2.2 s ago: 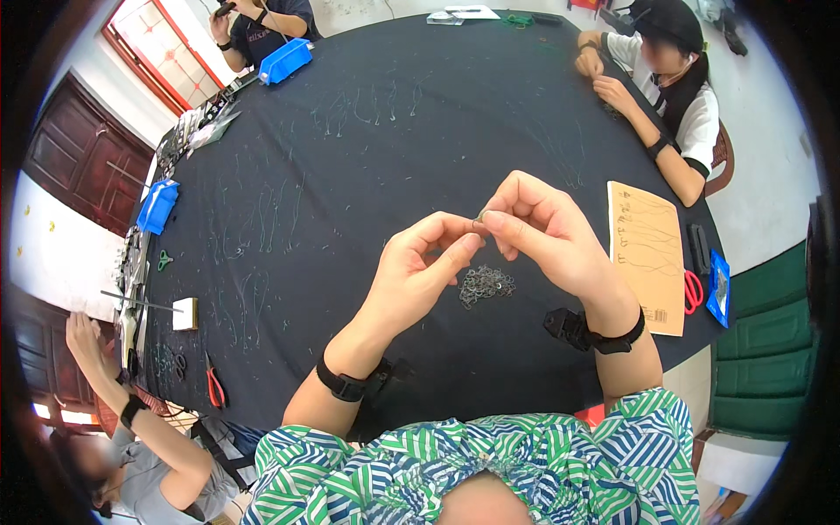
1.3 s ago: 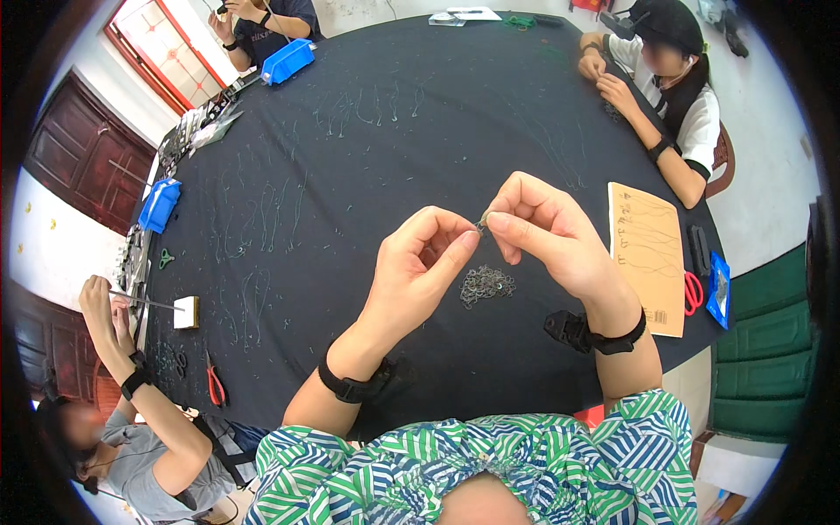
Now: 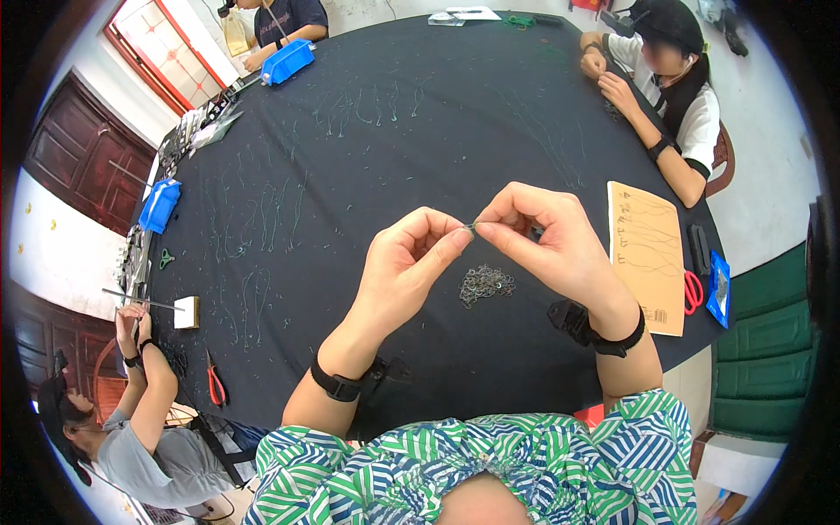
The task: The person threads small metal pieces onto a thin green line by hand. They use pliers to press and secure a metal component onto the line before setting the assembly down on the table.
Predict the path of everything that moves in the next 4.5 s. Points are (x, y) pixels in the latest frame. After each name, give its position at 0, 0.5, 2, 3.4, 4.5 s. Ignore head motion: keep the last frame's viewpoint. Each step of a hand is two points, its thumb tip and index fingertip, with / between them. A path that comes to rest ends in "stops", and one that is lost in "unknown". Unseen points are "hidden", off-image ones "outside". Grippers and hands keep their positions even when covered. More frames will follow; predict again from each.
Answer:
thin green line with metal ring tied on: (471, 227) (472, 223) (471, 234) (685, 289) (587, 282)
left hand: (461, 236)/(462, 240) (462, 241)/(461, 231) (461, 242)/(457, 239) (649, 284)/(643, 274) (563, 283)/(558, 274)
right hand: (488, 229)/(492, 229) (487, 225)/(492, 227) (490, 241)/(490, 227) (712, 300)/(718, 302) (730, 304)/(734, 313)

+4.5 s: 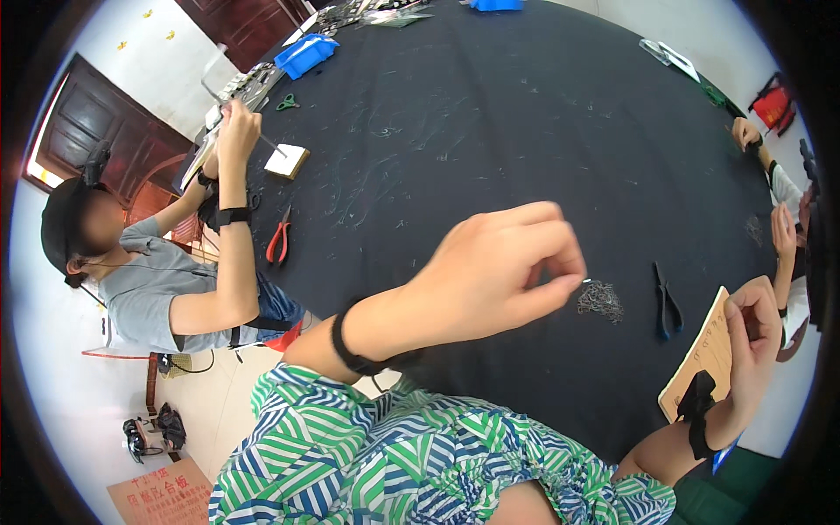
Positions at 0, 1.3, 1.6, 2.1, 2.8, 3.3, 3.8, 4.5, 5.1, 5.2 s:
thin green line with metal ring tied on: (588, 281) (342, 164) (341, 165) (344, 160) (352, 176) stops
thin green line: hidden hidden hidden hidden hidden hidden (706, 254) (701, 254) (625, 356) (619, 381)
left hand: (564, 283)/(559, 273) (320, 190)/(319, 191) (316, 197)/(318, 198) (320, 196)/(320, 195) (431, 231)/(424, 217) (568, 405)/(568, 394) (565, 400)/(558, 395) (575, 398)/(562, 394) (633, 316)/(641, 305) (631, 328)/(637, 320)
right hand: (730, 304)/(734, 313) (702, 320)/(709, 327) (702, 321)/(708, 328) (705, 329)/(712, 330) (694, 335)/(699, 329) (717, 301)/(718, 299) (708, 286)/(710, 284) (706, 282)/(706, 283) (639, 363)/(647, 357) (630, 396)/(640, 389)

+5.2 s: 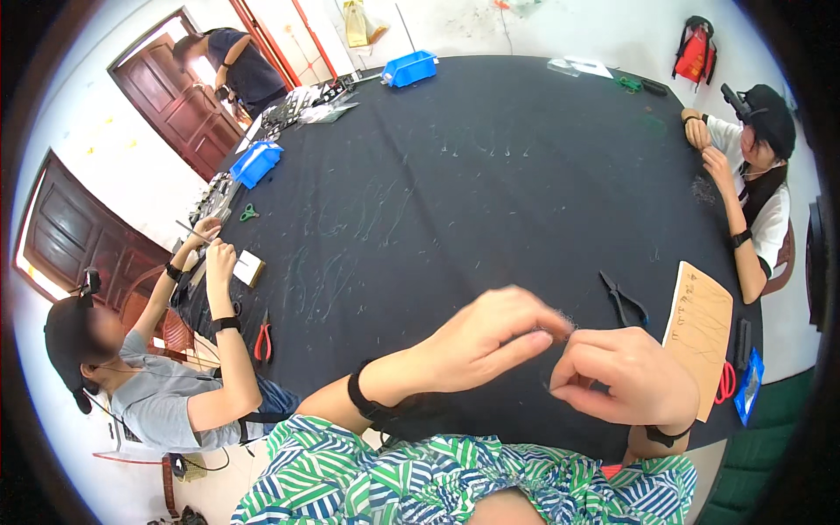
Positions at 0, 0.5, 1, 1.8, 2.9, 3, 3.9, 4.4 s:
thin green line: (547, 381) (497, 319) (545, 322) (549, 317) (540, 295) (538, 293) (537, 299) (534, 289)
left hand: (538, 332)/(547, 322) (421, 311)/(419, 313) (535, 316)/(540, 314) (544, 322)/(538, 323) (526, 298)/(524, 298) (525, 298)/(522, 297) (530, 296)/(529, 301) (527, 289)/(527, 294)
right hand: (567, 390)/(572, 381) (578, 328)/(583, 319) (560, 334)/(567, 327) (562, 325)/(570, 319) (558, 296)/(564, 292) (556, 295)/(564, 291) (569, 307)/(569, 304) (560, 302)/(564, 298)

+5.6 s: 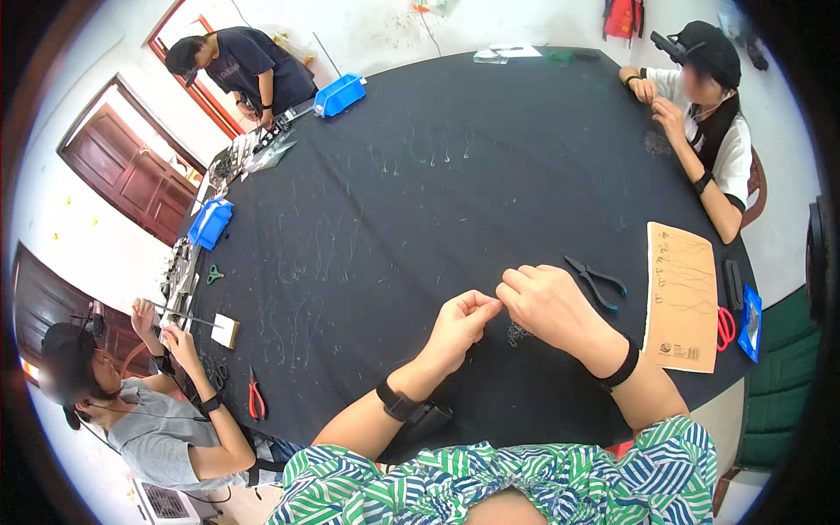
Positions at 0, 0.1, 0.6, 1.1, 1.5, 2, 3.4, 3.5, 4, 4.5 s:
thin green line: (501, 303) (501, 301) (498, 296) (488, 286) (497, 295) (496, 295) (502, 276) (509, 267) (511, 271) (512, 276)
small metal ring: hidden hidden (501, 297) (503, 287) (498, 298) (499, 293) (503, 276) (510, 267) (512, 271) (512, 276)
left hand: (497, 301)/(498, 306) (496, 299)/(497, 305) (492, 296)/(493, 302) (483, 288)/(483, 295) (490, 296)/(491, 302) (487, 295)/(491, 302) (495, 277)/(492, 289) (502, 269)/(499, 282) (503, 274)/(498, 284) (503, 279)/(502, 284)
right hand: (512, 301)/(517, 300) (511, 299)/(519, 297) (510, 299)/(517, 292) (519, 288)/(524, 282) (510, 299)/(515, 294) (514, 296)/(519, 291) (516, 285)/(519, 277) (525, 277)/(529, 269) stops

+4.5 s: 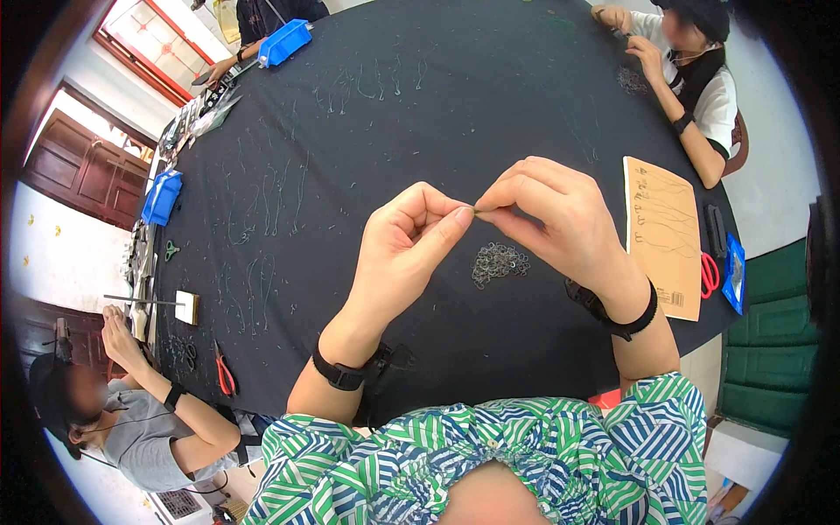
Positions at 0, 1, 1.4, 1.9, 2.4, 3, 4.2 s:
thin green line: (474, 210) (443, 212) (499, 198) (516, 170) (486, 208) (482, 209) (486, 217)
small metal ring: (474, 210) (448, 189) (435, 186) (443, 191) (474, 216) (476, 211) (481, 218)
left hand: (464, 214)/(464, 219) (440, 193)/(443, 200) (427, 189)/(423, 199) (436, 195)/(430, 202) (465, 220)/(456, 225) (469, 219)/(464, 222) (472, 220)/(467, 221)
right hand: (491, 216)/(497, 204) (441, 256)/(424, 246) (575, 154)/(563, 175) (639, 109)/(614, 98) (533, 169)/(527, 142) (502, 207)/(504, 200) (509, 221)/(510, 210)

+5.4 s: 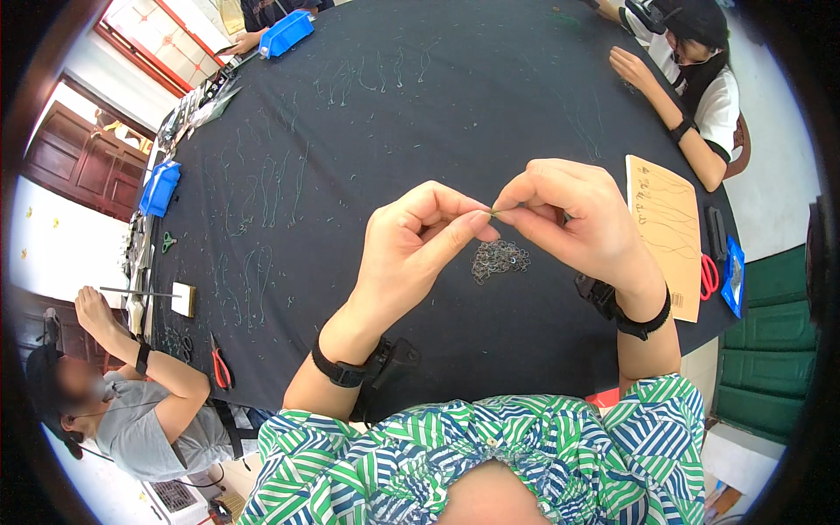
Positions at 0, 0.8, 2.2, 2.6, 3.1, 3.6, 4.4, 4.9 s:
thin green line: (492, 213) (475, 207) (478, 206) (466, 205) (455, 198) (469, 206) (482, 210) (468, 214)
small metal ring: (491, 213) (474, 205) (472, 207) (465, 205) (449, 194) (461, 207) stops
left hand: (472, 217)/(478, 212) (466, 208)/(463, 209) (463, 213)/(458, 217) (459, 207)/(454, 211) (441, 198)/(436, 199) (454, 210)/(446, 212) (450, 211)/(443, 217) (453, 219)/(438, 222)
right hand: (511, 215)/(513, 204) (494, 225)/(494, 204) (497, 204)/(486, 199) (469, 212)/(469, 218) (476, 215)/(483, 216) (489, 213)/(487, 196) (488, 218)/(490, 198) (492, 225)/(499, 213)

